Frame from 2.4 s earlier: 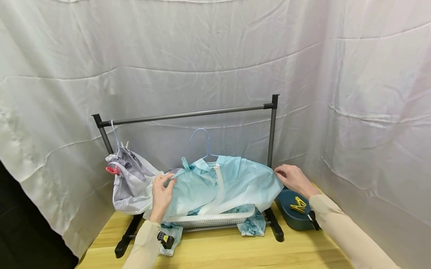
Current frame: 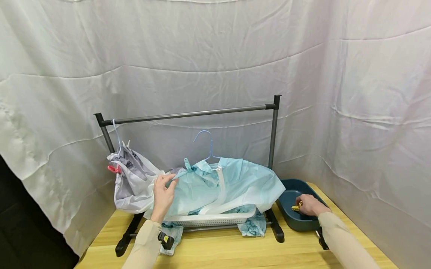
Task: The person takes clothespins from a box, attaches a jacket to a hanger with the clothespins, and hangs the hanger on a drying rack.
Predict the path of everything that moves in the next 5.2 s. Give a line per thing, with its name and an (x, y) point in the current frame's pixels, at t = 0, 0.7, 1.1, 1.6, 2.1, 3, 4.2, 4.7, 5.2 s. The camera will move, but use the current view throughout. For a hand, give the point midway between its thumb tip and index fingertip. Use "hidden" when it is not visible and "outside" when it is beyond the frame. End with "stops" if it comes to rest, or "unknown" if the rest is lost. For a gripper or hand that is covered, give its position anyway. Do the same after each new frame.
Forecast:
yellow clothespin: (298, 205) (294, 197) (291, 191) (288, 184) (284, 178) (270, 169) (253, 162) (249, 160) (245, 157)
right hand: (300, 208) (295, 197) (293, 185) (290, 179) (287, 173) (274, 164) (257, 157) (255, 154) (249, 151)

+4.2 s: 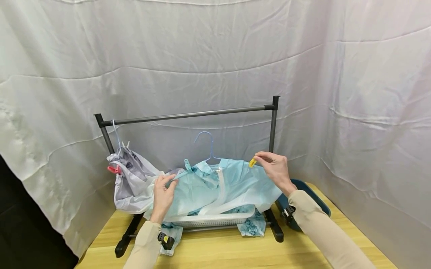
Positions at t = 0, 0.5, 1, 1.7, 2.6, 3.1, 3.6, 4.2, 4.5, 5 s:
yellow clothespin: (253, 162) (249, 160) (245, 157) (246, 160) (247, 151) (244, 159) (243, 161) (242, 160) (240, 159) (241, 156)
right hand: (256, 157) (254, 154) (249, 151) (247, 154) (251, 146) (246, 152) (246, 154) (244, 156) (245, 161) (252, 168)

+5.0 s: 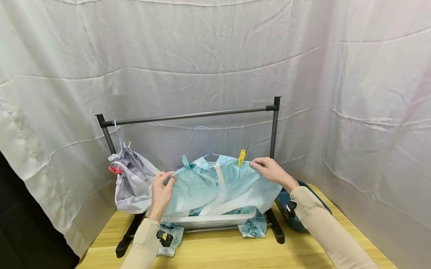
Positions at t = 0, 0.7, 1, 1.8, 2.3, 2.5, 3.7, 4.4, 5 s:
light blue jacket: (219, 187) (215, 185) (209, 186) (205, 185) (197, 187) (193, 187) (175, 189) stops
blue hanger: (209, 152) (205, 148) (192, 151) (197, 140) (179, 141) (171, 142) (148, 138) (136, 140) (136, 144)
yellow clothespin: (242, 157) (238, 154) (227, 157) (226, 154) (199, 159) (186, 162) (141, 164) (124, 169) (128, 173)
left hand: (177, 175) (173, 170) (184, 171) (190, 175) (195, 159) (195, 155) (166, 147) (149, 151) (146, 157)
right hand: (253, 169) (250, 169) (238, 170) (240, 165) (220, 172) (212, 174) (180, 182) (200, 195) (214, 203)

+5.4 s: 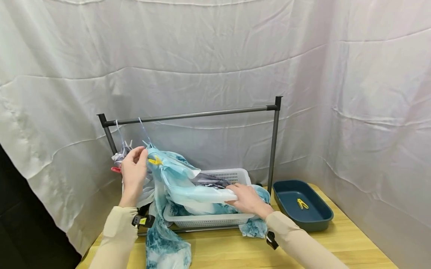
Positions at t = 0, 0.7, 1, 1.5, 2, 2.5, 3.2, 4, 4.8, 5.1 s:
left hand: (147, 149) (216, 182) (229, 194) (206, 196) (222, 192) (225, 191) (223, 193) (220, 186) (224, 187) (214, 189)
right hand: (226, 196) (232, 197) (233, 196) (240, 195) (238, 190) (236, 197) (233, 201) (231, 195) (228, 185) (223, 187)

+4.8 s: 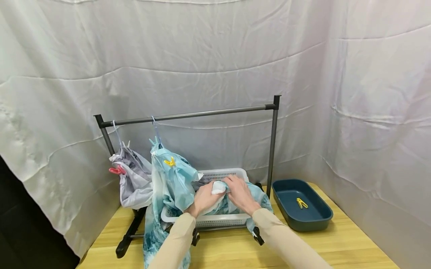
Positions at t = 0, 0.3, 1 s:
left hand: (223, 187) (213, 189) (186, 177)
right hand: (227, 186) (223, 187) (250, 193)

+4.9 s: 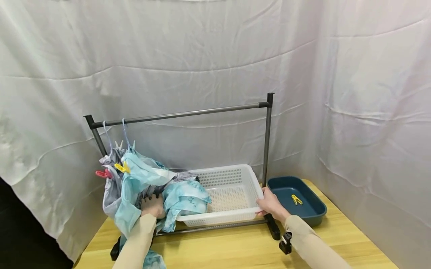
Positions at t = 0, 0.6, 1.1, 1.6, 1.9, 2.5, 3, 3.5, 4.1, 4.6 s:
light blue jacket: (150, 188) (150, 191) (149, 192) (144, 192) (137, 194) stops
lavender gray jacket: (114, 187) (114, 189) (114, 189) (111, 187) stops
left hand: (163, 199) (190, 185) (184, 191) (179, 195) (163, 188) (156, 205) (171, 190) (183, 190) (166, 205) (173, 203)

